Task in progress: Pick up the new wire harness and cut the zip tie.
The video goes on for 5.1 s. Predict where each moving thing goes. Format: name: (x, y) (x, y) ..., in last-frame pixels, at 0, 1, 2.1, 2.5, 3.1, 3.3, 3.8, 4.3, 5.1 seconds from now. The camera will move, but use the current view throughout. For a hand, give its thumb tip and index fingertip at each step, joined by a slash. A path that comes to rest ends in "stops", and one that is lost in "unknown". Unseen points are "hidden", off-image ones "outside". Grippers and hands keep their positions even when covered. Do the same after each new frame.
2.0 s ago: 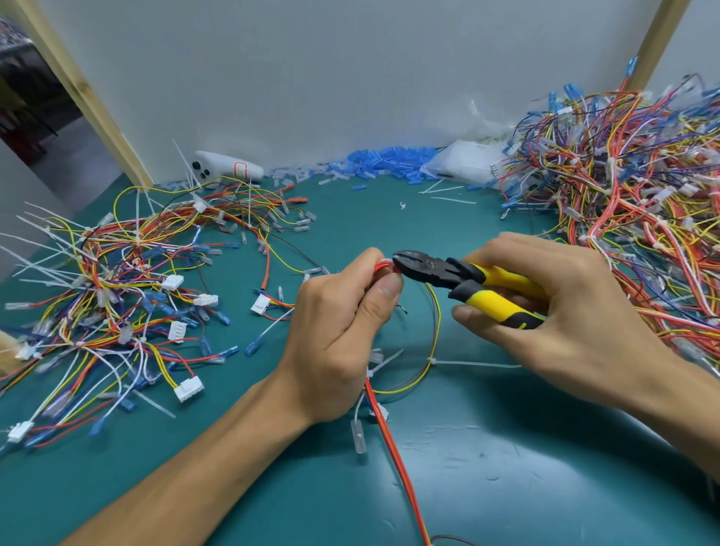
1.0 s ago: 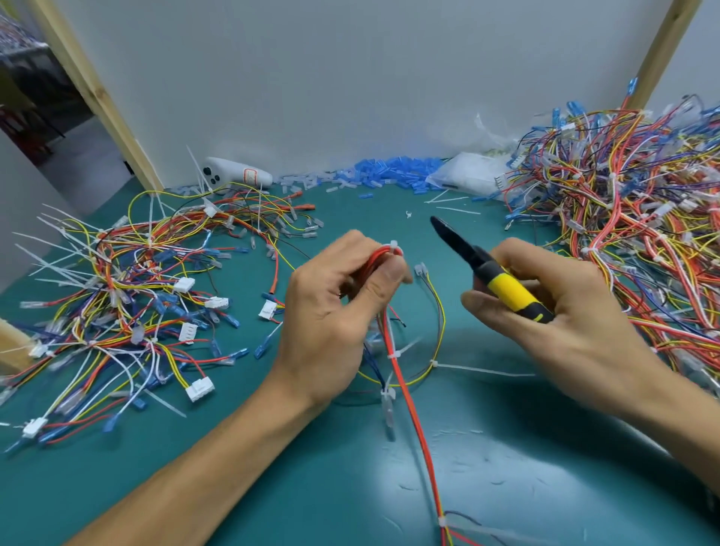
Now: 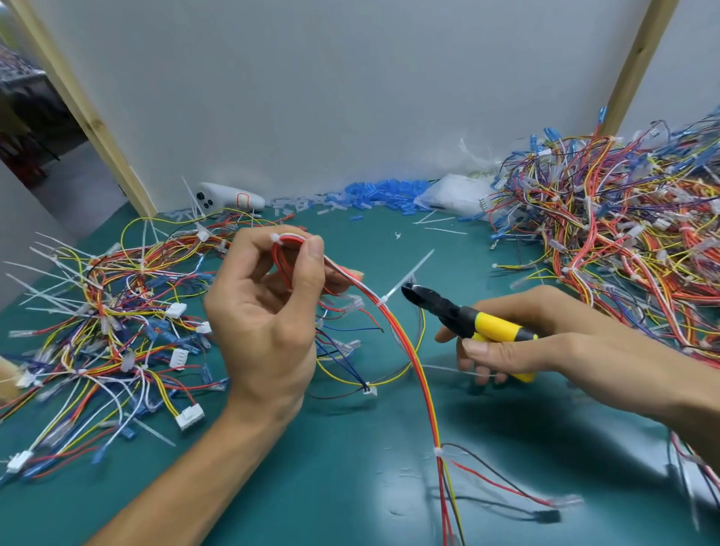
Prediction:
multicolored wire harness: (366, 295) (405, 315) (374, 344) (375, 342) (370, 345) stops
left hand: (311, 240)/(307, 248) (408, 308)/(389, 311) (398, 301)/(390, 323) (390, 298)/(387, 315) (395, 296)/(383, 314) (391, 293)/(380, 305) (386, 291)/(381, 309) (393, 292)/(387, 303) (393, 294)/(391, 299)
right hand: (460, 343)/(447, 333) (456, 341)/(475, 350) (447, 342)/(448, 325) (443, 348)/(445, 327) (458, 357)/(449, 325) (456, 353)/(458, 331) (467, 354)/(460, 327) (472, 353)/(486, 345) (494, 364)/(487, 342)

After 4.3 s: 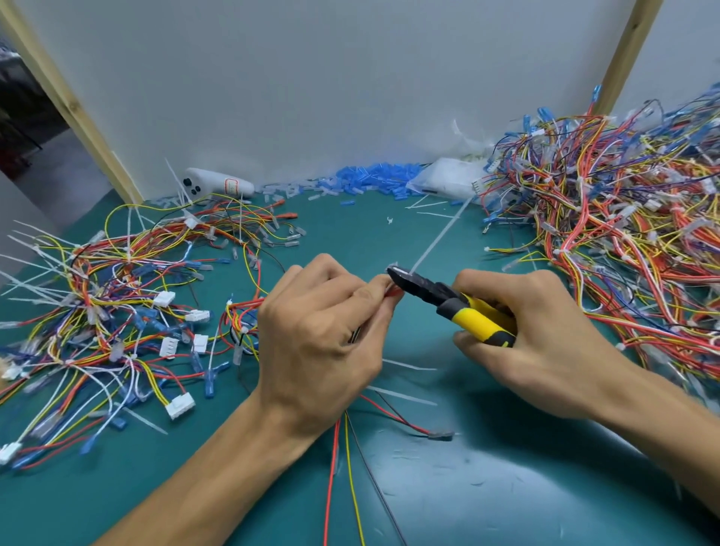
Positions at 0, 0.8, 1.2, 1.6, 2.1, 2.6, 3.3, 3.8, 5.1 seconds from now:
yellow and black cutting pliers: (454, 303) (458, 305) (462, 308) (461, 297) (453, 307) (451, 306) (452, 313) (453, 311) (454, 324)
left hand: (384, 276)/(378, 287) (384, 278)/(383, 283) (389, 283)/(388, 280) (380, 277)/(382, 281) (384, 280)/(381, 287) (393, 289)/(396, 291) (395, 294)/(396, 294) (390, 286)/(390, 290) (399, 297)/(391, 322)
right hand: (464, 336)/(478, 327) (486, 346)/(479, 324) (493, 350)/(498, 328) (488, 342)/(470, 314) (479, 356)/(443, 320) (473, 364)/(438, 320) (483, 356)/(470, 337) (481, 352)/(457, 325) (476, 342)/(471, 336)

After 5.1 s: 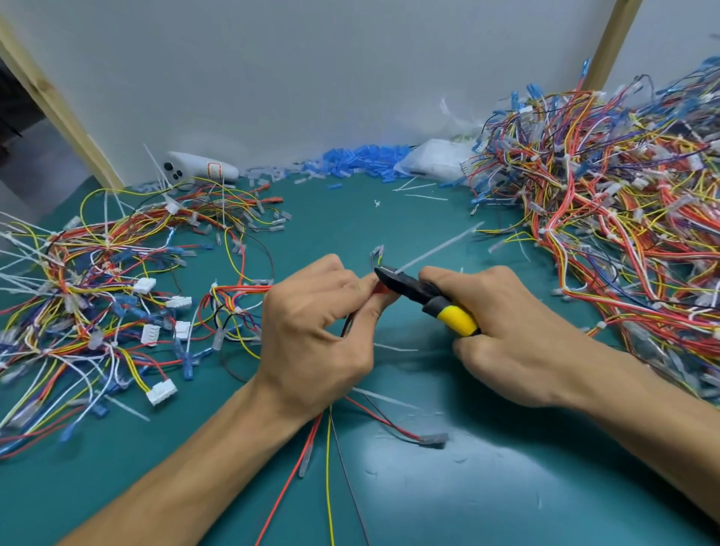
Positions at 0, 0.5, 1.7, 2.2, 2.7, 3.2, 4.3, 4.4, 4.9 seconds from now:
yellow and black cutting pliers: (436, 304) (429, 304) (456, 283) (442, 312) (479, 259) (480, 258) (498, 235) (473, 254) (448, 284)
multicolored wire harness: (349, 321) (348, 328) (348, 291) (319, 259) (320, 258) (360, 246) (353, 278) (345, 274) (335, 299)
left hand: (381, 278)/(373, 304) (375, 284)/(352, 328) (376, 258)/(378, 266) (356, 236)/(325, 260) (360, 241)/(311, 285) (387, 279)/(394, 245) (391, 271)/(395, 282) (381, 263)/(384, 271) (389, 278)/(389, 280)
right hand: (459, 322)/(453, 316) (464, 327)/(447, 318) (437, 327)/(408, 322) (409, 360)/(452, 371) (428, 280)/(452, 300) (431, 275)/(437, 292) (453, 265)/(459, 272) (434, 290)/(438, 289) (431, 320)/(439, 301)

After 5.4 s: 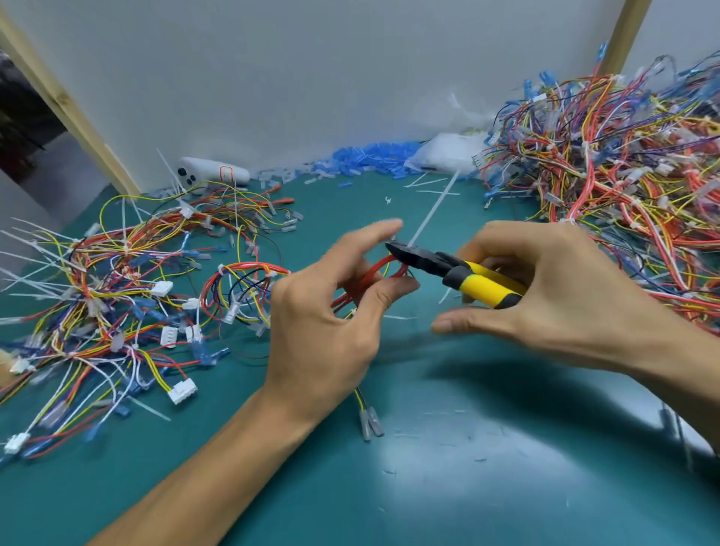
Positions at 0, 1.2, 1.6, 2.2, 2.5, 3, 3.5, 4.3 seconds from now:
yellow and black cutting pliers: (461, 274) (484, 238) (501, 229) (536, 215) (521, 220) (509, 230) (461, 279) (459, 278)
multicolored wire harness: (347, 296) (341, 275) (360, 264) (373, 248) (390, 258) (378, 280) (343, 282) (345, 284)
left hand: (404, 275)/(396, 240) (389, 260)/(384, 239) (395, 276)/(398, 244) (334, 288)/(345, 249) (368, 291)/(391, 234) (432, 291)/(434, 270) (409, 273)/(411, 258) (415, 275)/(418, 292)
right hand: (436, 325)/(464, 285) (448, 272)/(466, 262) (447, 276)/(450, 287) (483, 257)/(514, 238) (479, 287)/(469, 261) (466, 283)/(460, 269) (444, 317)/(450, 294) (446, 323)/(448, 303)

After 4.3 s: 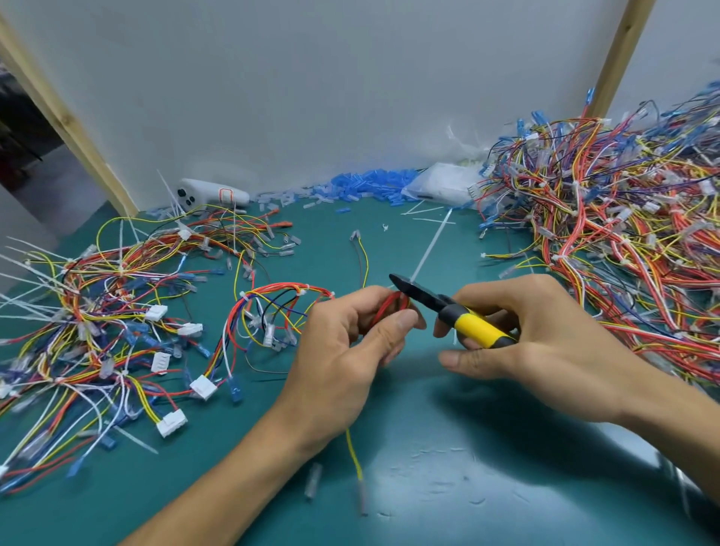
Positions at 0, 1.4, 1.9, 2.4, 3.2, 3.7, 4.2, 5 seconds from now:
yellow and black cutting pliers: (456, 315) (439, 312) (439, 312) (443, 320) (452, 337) (440, 323) (439, 317) (446, 324)
multicolored wire harness: (343, 317) (326, 315) (325, 311) (325, 317) (327, 322) (321, 318) (320, 317) (324, 323)
left hand: (413, 311)/(415, 327) (377, 300)/(393, 306) (378, 300)/(391, 306) (384, 311)/(399, 314) (383, 323)/(400, 330) (374, 312)/(389, 318) (377, 311)/(396, 316) (379, 323)/(398, 336)
right hand: (444, 360)/(445, 338) (429, 363)/(408, 305) (460, 353)/(409, 274) (469, 360)/(425, 336) (479, 383)/(469, 360) (473, 367)/(438, 325) (431, 349)/(422, 313) (480, 357)/(468, 343)

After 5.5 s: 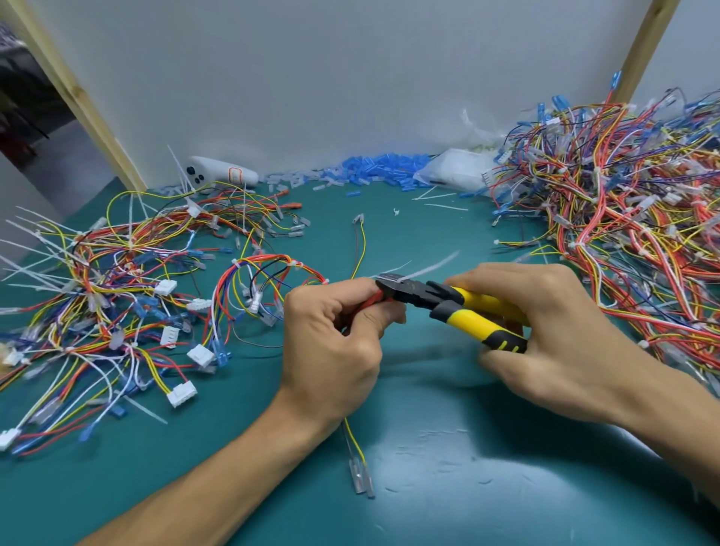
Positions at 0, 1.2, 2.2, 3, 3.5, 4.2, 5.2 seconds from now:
yellow and black cutting pliers: (451, 305) (463, 310) (466, 312) (465, 309) (466, 312) (470, 301) (477, 280)
left hand: (393, 303)/(403, 323) (403, 295)/(410, 324) (400, 290)/(404, 332) (403, 292)/(402, 335) (406, 287)/(414, 327) (409, 289)/(410, 327) (404, 281)/(409, 315)
right hand: (492, 349)/(457, 322) (509, 350)/(510, 336) (506, 345)/(482, 321) (501, 344)/(459, 306) (506, 346)/(504, 329) (507, 346)/(467, 310) (501, 330)/(493, 305)

